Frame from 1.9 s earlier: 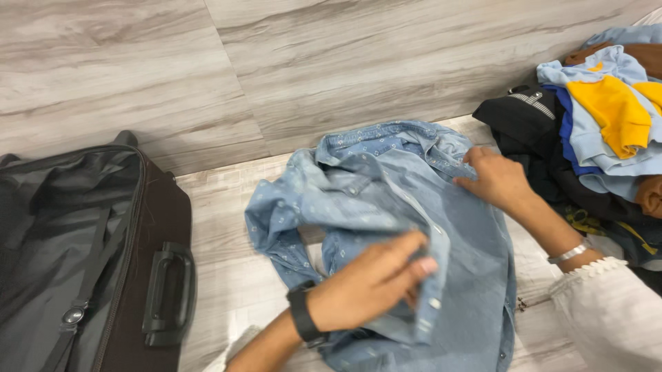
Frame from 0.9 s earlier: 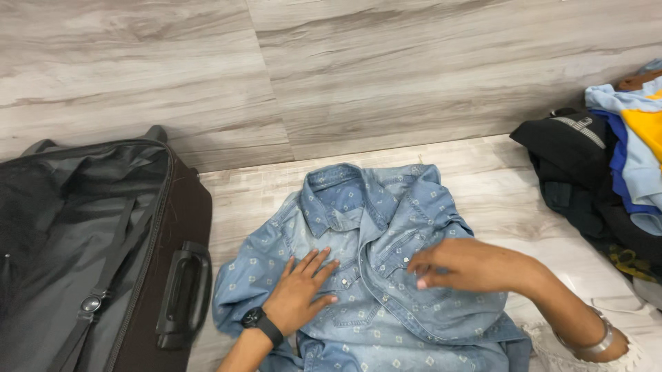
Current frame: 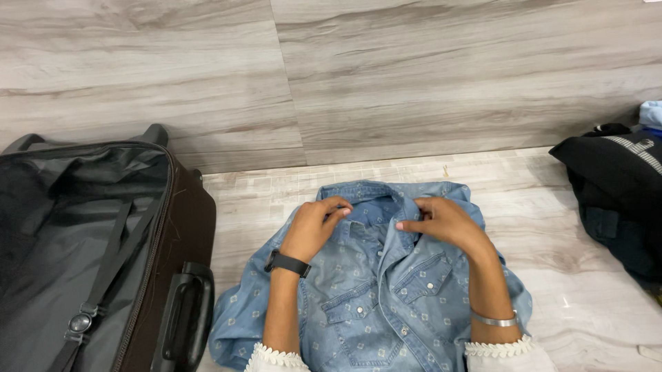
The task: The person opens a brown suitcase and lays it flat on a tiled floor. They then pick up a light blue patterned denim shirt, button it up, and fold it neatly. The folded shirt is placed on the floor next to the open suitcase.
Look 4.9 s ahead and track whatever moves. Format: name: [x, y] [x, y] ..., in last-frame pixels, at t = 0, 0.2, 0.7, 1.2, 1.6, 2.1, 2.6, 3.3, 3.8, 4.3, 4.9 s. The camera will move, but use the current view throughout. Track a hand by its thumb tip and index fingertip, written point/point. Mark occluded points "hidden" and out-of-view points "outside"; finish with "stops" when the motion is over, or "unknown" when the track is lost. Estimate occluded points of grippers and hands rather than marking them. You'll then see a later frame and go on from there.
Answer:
light blue patterned denim shirt: [378, 300] [376, 298] [376, 298] [376, 308] [382, 314] [388, 319] [388, 321] [383, 323] stops
left hand: [351, 212]/[351, 209] [359, 222]/[353, 216] [367, 215]/[362, 211] [372, 222]/[368, 217] [376, 228]/[373, 224] [379, 239]/[380, 233] [403, 267]/[415, 255] [389, 230]/[377, 219] [382, 216]/[369, 205] [375, 219]/[370, 205] [372, 220]/[366, 211]
right hand: [397, 228]/[406, 223] [406, 208]/[407, 204] [395, 213]/[397, 188] [394, 234]/[392, 221] [413, 213]/[418, 205] [436, 194]/[443, 187] [429, 198]/[436, 190] [404, 224]/[401, 212] [391, 222]/[389, 205] [393, 222]/[390, 209] [390, 227]/[414, 223]

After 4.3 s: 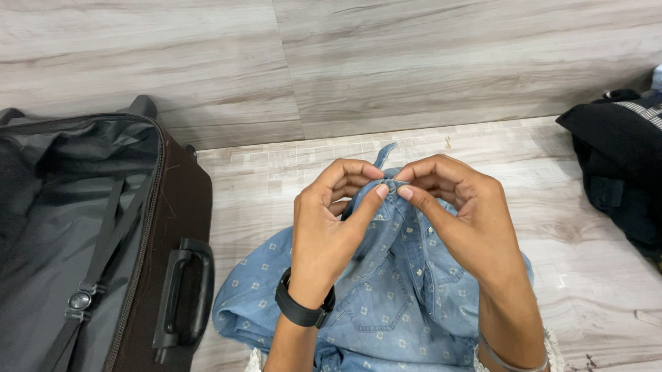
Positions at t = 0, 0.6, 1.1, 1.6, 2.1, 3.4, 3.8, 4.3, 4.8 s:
left hand: [384, 189]/[378, 175] [380, 190]/[374, 181] [377, 182]/[369, 179] [382, 187]/[371, 179] [388, 199]/[370, 191] [394, 218]/[383, 197] [388, 202]/[382, 186] [378, 205]/[382, 194] [399, 215]/[395, 205]
right hand: [402, 192]/[399, 179] [400, 198]/[427, 192] [393, 191]/[427, 178] [400, 192]/[446, 187] [401, 208]/[439, 183] [409, 203]/[411, 191] [400, 193]/[410, 182] [395, 207]/[405, 193] [408, 192]/[433, 182]

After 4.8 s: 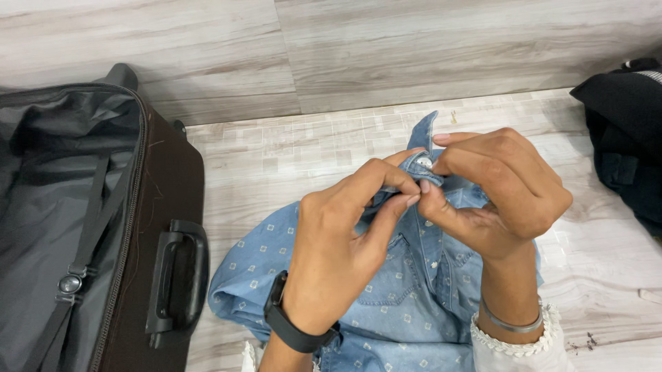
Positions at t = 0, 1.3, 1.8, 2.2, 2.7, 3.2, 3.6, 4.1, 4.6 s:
light blue patterned denim shirt: [395, 287] [381, 295] [390, 309] [382, 301] [410, 328] [457, 279] [491, 251] [435, 218] [431, 230]
left hand: [407, 195]/[402, 185] [382, 183]/[377, 176] [385, 290]/[408, 263] [312, 252]/[299, 202] [264, 240]/[265, 233] [195, 153]/[201, 151] [108, 52]/[132, 60] [319, 139]/[306, 115] [392, 319]/[395, 292]
right hand: [417, 169]/[446, 158] [403, 213]/[407, 194] [416, 223]/[416, 157] [417, 211]/[425, 178] [564, 234]/[557, 220] outside outside [594, 145]/[601, 124] [552, 263]/[560, 235]

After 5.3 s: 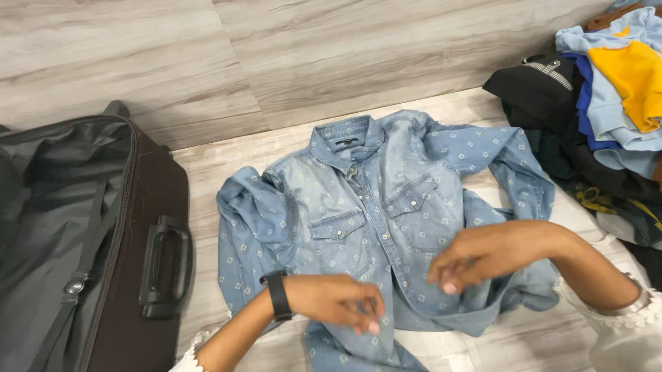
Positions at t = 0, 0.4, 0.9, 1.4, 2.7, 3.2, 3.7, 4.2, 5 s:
left hand: [373, 328]/[377, 317] [365, 208]/[351, 182] [359, 214]/[342, 210] [355, 207]/[348, 208] [358, 213]/[356, 208] [355, 211]/[356, 206] [361, 217]/[359, 211] stops
right hand: [450, 290]/[436, 285] [371, 203]/[366, 191] [370, 219]/[378, 195] [375, 213]/[379, 204] [371, 215]/[373, 207] [370, 218]/[371, 212] [369, 219]/[371, 216] [368, 222]/[372, 218] [371, 217]/[375, 217]

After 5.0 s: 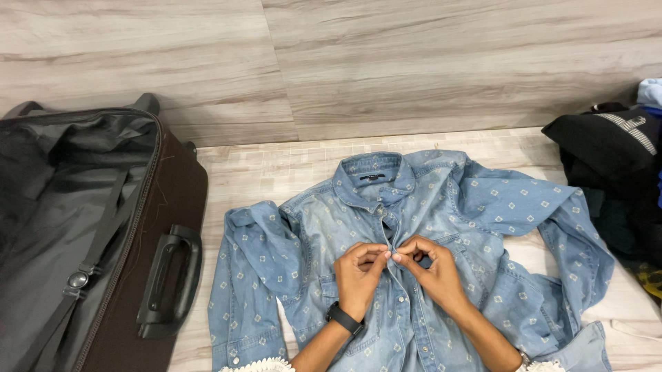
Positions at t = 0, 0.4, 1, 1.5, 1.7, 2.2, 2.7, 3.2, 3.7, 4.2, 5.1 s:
light blue patterned denim shirt: [401, 281] [399, 280] [362, 239] [361, 241] [363, 244] [346, 244] [340, 235] [342, 233] [345, 231] [348, 230] [336, 233]
left hand: [388, 253]/[387, 248] [367, 237]/[377, 215] [323, 167]/[324, 147] [318, 166]/[315, 146] [356, 200]/[345, 185] [337, 230]/[324, 215] [329, 226]/[326, 220] [338, 230]/[335, 226] [340, 232]/[340, 224] [342, 232]/[345, 223] [330, 248]/[332, 228]
right hand: [395, 257]/[399, 257] [396, 255]/[394, 252] [444, 328]/[449, 288] outside [392, 316]/[385, 311] [348, 234]/[354, 215] [354, 233]/[347, 220] [351, 236]/[349, 225] [355, 236]/[353, 225] [355, 233]/[353, 223] [345, 237]/[343, 225]

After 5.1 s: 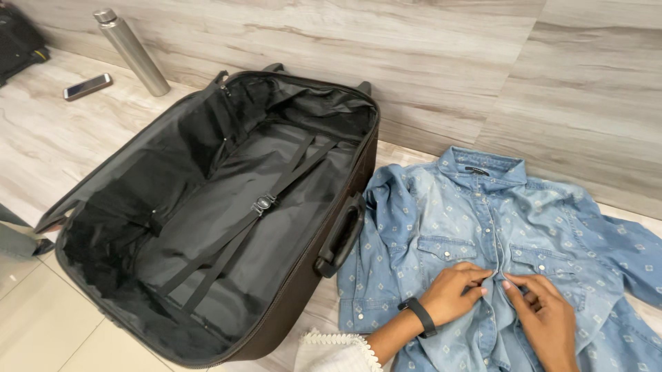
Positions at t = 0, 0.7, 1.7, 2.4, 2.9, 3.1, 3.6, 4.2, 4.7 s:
light blue patterned denim shirt: [496, 279] [490, 278] [487, 278] [487, 273] [488, 276] [488, 278] [490, 279] [506, 301] [506, 295]
left hand: [484, 291]/[493, 272] [459, 269]/[426, 217] [363, 202]/[345, 178] [359, 212]/[351, 182] [321, 210]/[249, 186] [197, 223]/[148, 227] [182, 244]/[134, 256] [494, 282]/[497, 261] [514, 242]/[521, 221]
right hand: [506, 288]/[507, 275] [491, 296]/[494, 278] [490, 292]/[490, 273] [491, 289]/[492, 270] [490, 292]/[492, 273] [490, 291]/[491, 272] [492, 291]/[493, 271] [531, 339]/[525, 309] outside

